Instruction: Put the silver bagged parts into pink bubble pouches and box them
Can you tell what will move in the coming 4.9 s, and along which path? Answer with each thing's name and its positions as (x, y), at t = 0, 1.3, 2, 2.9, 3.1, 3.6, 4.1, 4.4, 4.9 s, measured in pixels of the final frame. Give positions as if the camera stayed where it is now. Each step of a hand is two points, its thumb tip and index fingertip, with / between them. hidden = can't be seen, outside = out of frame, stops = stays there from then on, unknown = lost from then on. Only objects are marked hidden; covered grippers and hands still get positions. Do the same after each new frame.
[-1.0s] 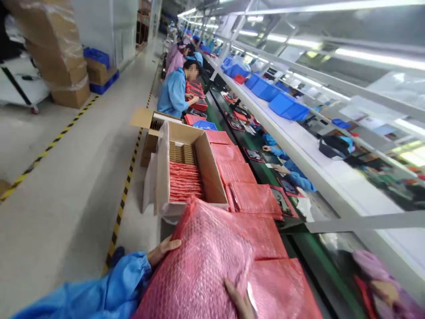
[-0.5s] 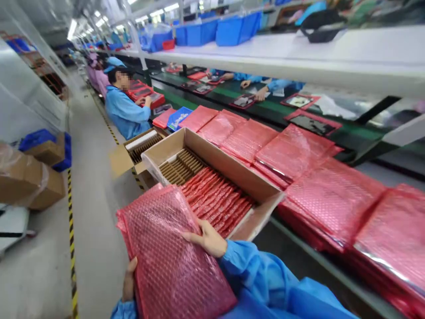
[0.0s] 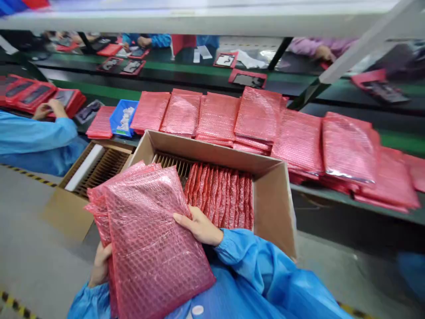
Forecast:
stack of pink bubble pouches: (153, 241) (110, 208) (110, 208) (110, 204) (111, 203) (111, 206) (111, 204) stops
pink bubble pouch: hidden hidden (114, 209) (186, 185) (182, 184) (182, 185) hidden hidden hidden
pink bubble pouch: hidden hidden hidden hidden hidden hidden (118, 205) (184, 184) (179, 185)
left hand: (122, 241)/(123, 228) (93, 196)/(104, 189) (89, 191)/(105, 184) (95, 191)/(105, 189) (95, 191)/(105, 187) (94, 189)/(106, 188) (96, 186)/(106, 184) (102, 190)/(108, 185) (101, 189)/(110, 186)

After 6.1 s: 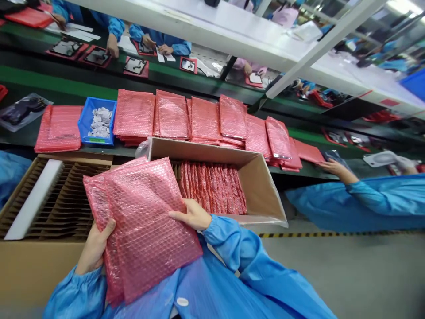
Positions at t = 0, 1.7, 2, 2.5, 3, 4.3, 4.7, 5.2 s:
stack of pink bubble pouches: (139, 229) (131, 220) (137, 214) (141, 227) (144, 227) (137, 231) stops
pink bubble pouch: hidden hidden (137, 214) (204, 182) (182, 183) hidden hidden hidden
pink bubble pouch: hidden hidden hidden hidden hidden (188, 204) (190, 187) (175, 187)
left hand: (121, 217)/(116, 212) (108, 220)/(107, 209) (120, 215)/(117, 208) (113, 210)/(117, 208) (115, 211)/(118, 208) (121, 214)/(119, 205) (121, 216)/(120, 210) (115, 216)/(117, 210)

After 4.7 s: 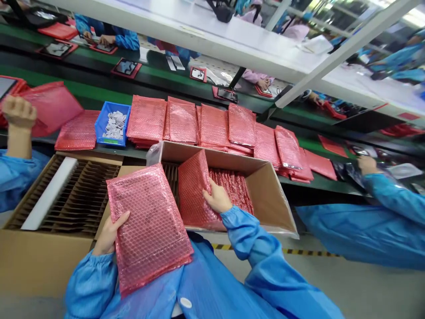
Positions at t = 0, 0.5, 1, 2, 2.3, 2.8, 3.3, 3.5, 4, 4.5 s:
stack of pink bubble pouches: (149, 227) (148, 230) (148, 225) (131, 240) (122, 250) (129, 245) (143, 235) (166, 223) (186, 192) (172, 193)
pink bubble pouch: (197, 191) (182, 190) (179, 187) hidden hidden hidden hidden hidden hidden hidden
pink bubble pouch: hidden hidden hidden (184, 188) (187, 191) (175, 189) (174, 189) hidden hidden hidden
left hand: (132, 214)/(131, 208) (126, 213)/(128, 209) (120, 212)/(124, 207) (110, 224)/(109, 220) (101, 235)/(100, 232) (106, 228)/(107, 226) (121, 215)/(122, 213) (145, 199)/(148, 195) (156, 198)/(156, 182) (157, 198)/(157, 183)
right hand: (203, 190)/(204, 178) (180, 203)/(184, 185) (169, 192)/(173, 191) (190, 183)/(192, 173) (190, 182)/(192, 170) (175, 198)/(179, 180) (166, 192)/(170, 193) (181, 203)/(178, 204) (194, 188)/(196, 171) (168, 192)/(173, 178)

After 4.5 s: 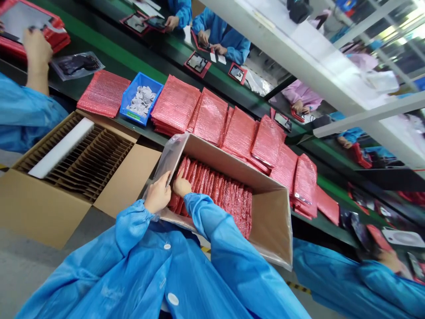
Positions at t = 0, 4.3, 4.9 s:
pink bubble pouch: hidden (203, 201) (184, 180)
left hand: (168, 186)/(172, 171) (191, 194)/(188, 180) (167, 193)/(169, 174)

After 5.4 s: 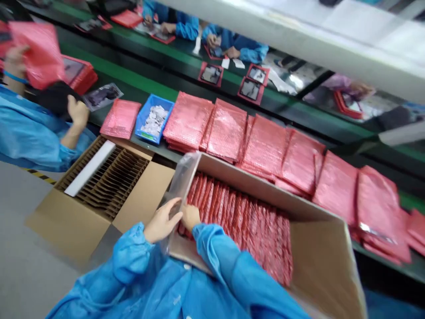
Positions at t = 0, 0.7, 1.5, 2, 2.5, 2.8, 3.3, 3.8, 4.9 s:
bunch of small white desiccant packets: hidden (155, 125) (150, 117) (162, 116) (181, 116) (227, 183) (245, 211) (238, 213) (273, 209)
small white desiccant packet: hidden hidden hidden hidden hidden hidden hidden (234, 208) (205, 189)
left hand: (178, 208)/(180, 195) (160, 130)/(158, 129) (150, 110)/(149, 111) unknown
right hand: (176, 208)/(180, 205) (203, 199)/(202, 200) (204, 197)/(203, 196) (204, 196)/(201, 194) (207, 189)/(206, 192) (242, 183)/(223, 181) (250, 218)/(238, 201) (234, 212)/(235, 207) (273, 205)/(273, 201)

